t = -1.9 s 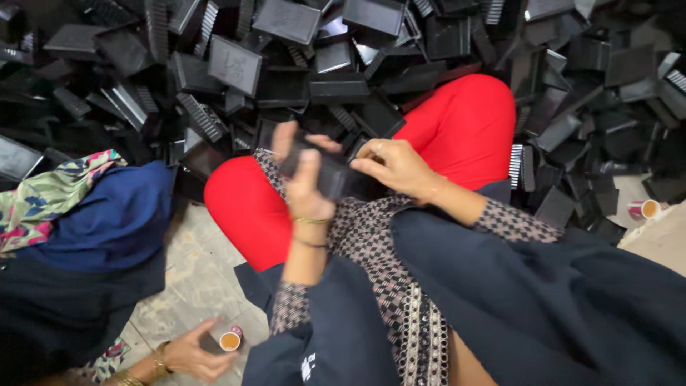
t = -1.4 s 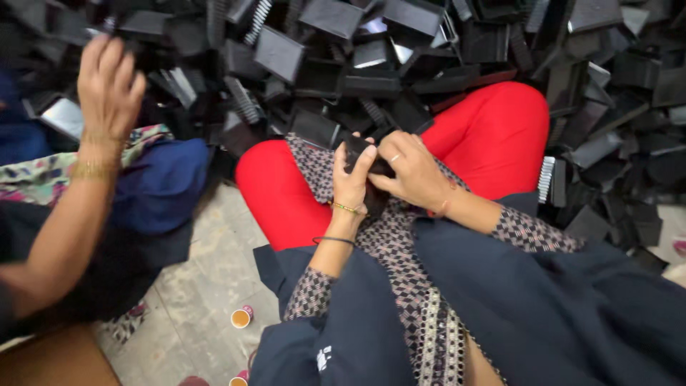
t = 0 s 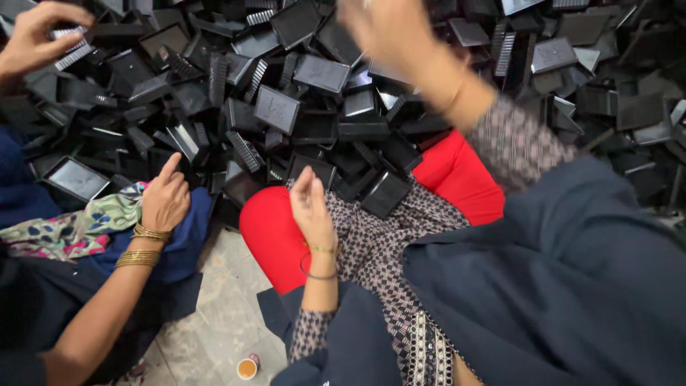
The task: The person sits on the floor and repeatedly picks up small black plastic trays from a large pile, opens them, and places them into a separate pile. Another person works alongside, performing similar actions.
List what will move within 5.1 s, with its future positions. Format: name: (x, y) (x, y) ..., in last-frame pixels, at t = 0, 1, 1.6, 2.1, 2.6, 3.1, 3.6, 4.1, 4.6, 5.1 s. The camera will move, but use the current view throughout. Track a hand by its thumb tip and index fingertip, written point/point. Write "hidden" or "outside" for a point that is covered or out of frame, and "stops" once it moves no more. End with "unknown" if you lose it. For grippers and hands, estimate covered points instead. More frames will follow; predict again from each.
black plastic tray: hidden (352, 218) (384, 189) (371, 180) (365, 184) (341, 188) hidden hidden hidden hidden
black plastic lid: hidden (420, 78) (374, 142) (365, 163) (367, 180) (343, 185) hidden hidden hidden hidden
black plastic tray: hidden hidden hidden hidden hidden hidden hidden (341, 171) (340, 212) (343, 229)
left hand: (315, 182)/(307, 170) (336, 195)/(333, 192) (374, 149)/(376, 145) (331, 158)/(351, 149) (342, 163)/(340, 144) (334, 181)/(313, 144) (289, 175)/(283, 160) (354, 170)/(317, 143) (321, 192)/(315, 181) (319, 201)/(329, 200)

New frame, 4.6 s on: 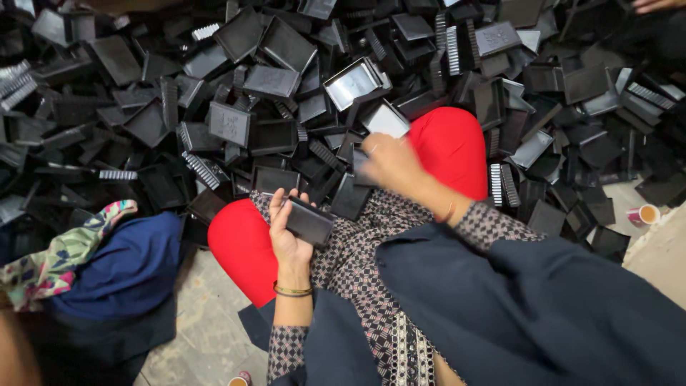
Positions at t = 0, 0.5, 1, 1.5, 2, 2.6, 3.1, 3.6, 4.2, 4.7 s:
black plastic tray: (309, 222) (313, 238) (315, 231) (290, 184) (329, 182) (302, 196) (312, 198) hidden hidden hidden
black plastic lid: hidden hidden outside (332, 132) (332, 176) (304, 193) (313, 195) hidden hidden hidden
black plastic tray: hidden hidden hidden hidden hidden hidden hidden hidden (343, 194) (313, 222)
left hand: (286, 204)/(280, 194) (286, 214)/(296, 211) (287, 204)/(298, 201) (243, 170)/(272, 157) (304, 170)/(306, 147) (293, 184)/(279, 155) (302, 188)/(292, 180) (284, 196)/(279, 188) (335, 191)/(328, 164) (292, 200)/(297, 190)
right hand: (368, 168)/(371, 149) (374, 102)/(377, 86) (389, 10)/outside (338, 156)/(337, 127) (335, 207)/(330, 178) (326, 203)/(314, 181) (333, 205)/(329, 185) (332, 52)/(320, 21) (347, 193)/(337, 171) (453, 96)/(489, 64)

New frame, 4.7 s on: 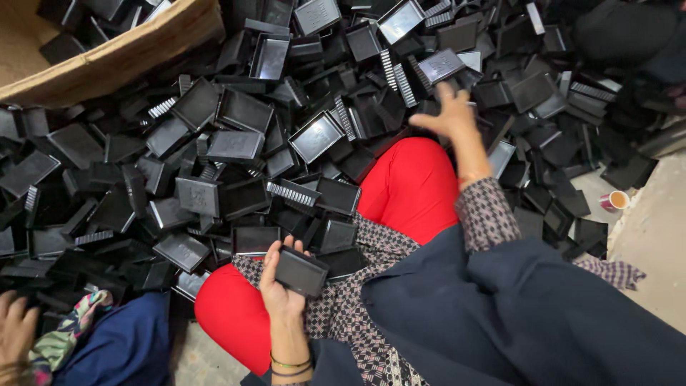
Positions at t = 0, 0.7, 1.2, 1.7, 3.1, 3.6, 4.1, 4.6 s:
black plastic tray: (301, 272) (330, 266) (287, 265) (305, 271) (320, 268) (325, 267) (310, 250) (224, 185)
black plastic lid: hidden (315, 225) (304, 202) (346, 196) (346, 196) hidden hidden hidden
black plastic lid: hidden hidden hidden hidden (363, 149) (328, 241) (309, 246) (224, 183)
left hand: (276, 255)/(280, 243) (301, 233)/(301, 221) (241, 250)/(268, 238) (263, 245)/(287, 240) (291, 235)/(305, 230) (295, 245)/(300, 220) (289, 245)/(276, 221) (254, 280)/(242, 246)
right hand: (415, 123)/(442, 88) (320, 222)/(319, 192) (326, 224)/(323, 183) (462, 137)/(473, 121) (360, 145)/(375, 140) (334, 268)/(318, 236) (326, 273)/(311, 240) (265, 180)/(249, 153)

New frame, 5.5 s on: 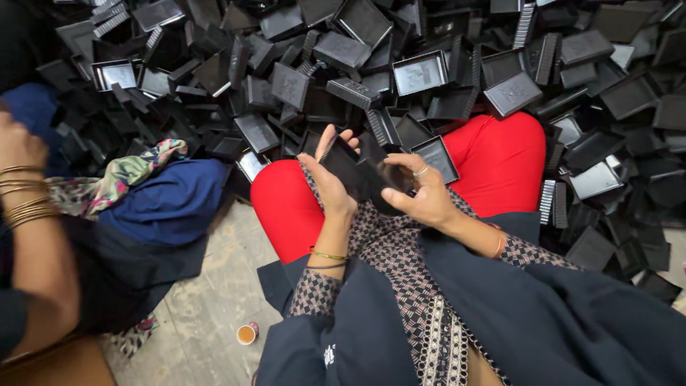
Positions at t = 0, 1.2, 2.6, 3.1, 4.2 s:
black plastic tray: (345, 167) (353, 8) hidden hidden hidden
black plastic lid: (388, 177) (355, 6) hidden hidden hidden
black plastic tray: hidden hidden (348, 222) (401, 213) (351, 207)
left hand: (304, 156)/(334, 125) (330, 197)/(336, 183) (330, 193)/(341, 182) (406, 185)/(414, 176) (348, 172)/(359, 168)
right hand: (382, 193)/(385, 161) (399, 67)/(395, 40) (551, 108)/(556, 100) (561, 184)/(563, 179) (577, 248)/(613, 244)

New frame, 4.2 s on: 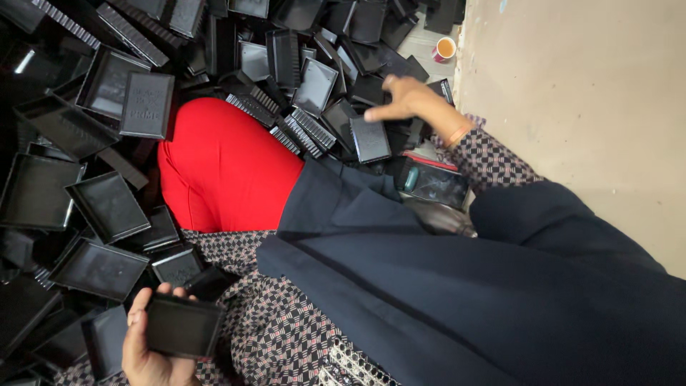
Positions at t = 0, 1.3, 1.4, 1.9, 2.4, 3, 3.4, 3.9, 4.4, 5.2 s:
black plastic tray: (183, 326) (138, 345) (113, 354) (108, 343) (119, 358) (121, 366) (107, 360) (122, 347) stops
handful of black plastic trays: (370, 138) (304, 170) (156, 206) hidden hidden hidden hidden hidden hidden hidden
black plastic tray: hidden hidden hidden hidden (371, 162) (370, 142) (122, 146) (126, 234) stops
stack of black plastic trays: hidden hidden hidden (393, 121) (393, 121) (393, 121) (403, 126) stops
left hand: (135, 316)/(146, 292) (79, 344)/(97, 323) (57, 356)/(75, 331) (48, 334)/(62, 307) (61, 365)/(75, 346) (62, 373)/(77, 355) (37, 368)/(54, 345) (63, 353)/(81, 327) (64, 343)/(75, 325) (70, 354)/(84, 331)
right hand: (373, 121)/(390, 86) (290, 199)/(251, 154) (166, 271)/(49, 165) (399, 152)/(406, 133) (375, 176)/(382, 140) (391, 154)/(377, 131) (165, 191)/(96, 103) (398, 160)/(395, 153) (404, 145)/(409, 96) (397, 131)/(403, 108)

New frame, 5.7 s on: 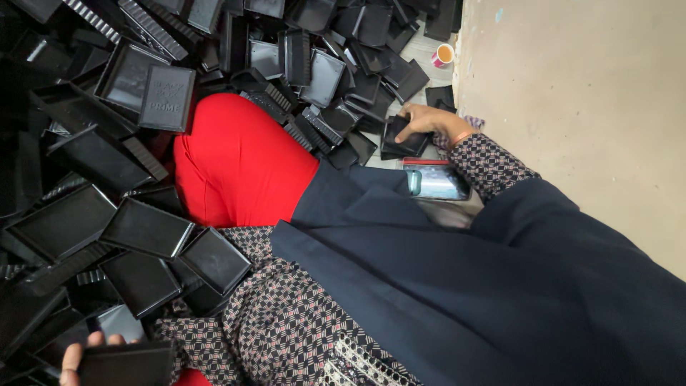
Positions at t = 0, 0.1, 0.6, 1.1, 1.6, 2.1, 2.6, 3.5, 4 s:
black plastic tray: (126, 363) (125, 362) (125, 356) (125, 337) (122, 351) (105, 363) (110, 365) (133, 366) (135, 362)
stack of black plastic trays: (405, 136) (406, 136) (236, 173) (145, 268) stops
black plastic tray: (439, 98) (439, 98) (439, 98) (439, 98) (437, 115) (425, 102) (379, 58) hidden hidden
bunch of black plastic trays: hidden hidden hidden hidden hidden hidden (365, 102) (362, 100) (346, 114)
left hand: (65, 380)/(81, 355) (61, 373)/(80, 349) (60, 370)/(68, 335) (64, 330)/(80, 305) (63, 343)/(82, 317) (44, 362)/(61, 336) (43, 373)/(58, 346) (75, 375)/(88, 351) (76, 370)/(89, 345)
right hand: (398, 141)/(401, 116) (398, 141)/(395, 115) (256, 173)/(199, 132) (376, 66)/(373, 51) (428, 118)/(447, 90) (428, 105)/(431, 86) (366, 37)/(376, 55) (368, 72)/(361, 74) (357, 64)/(343, 70)

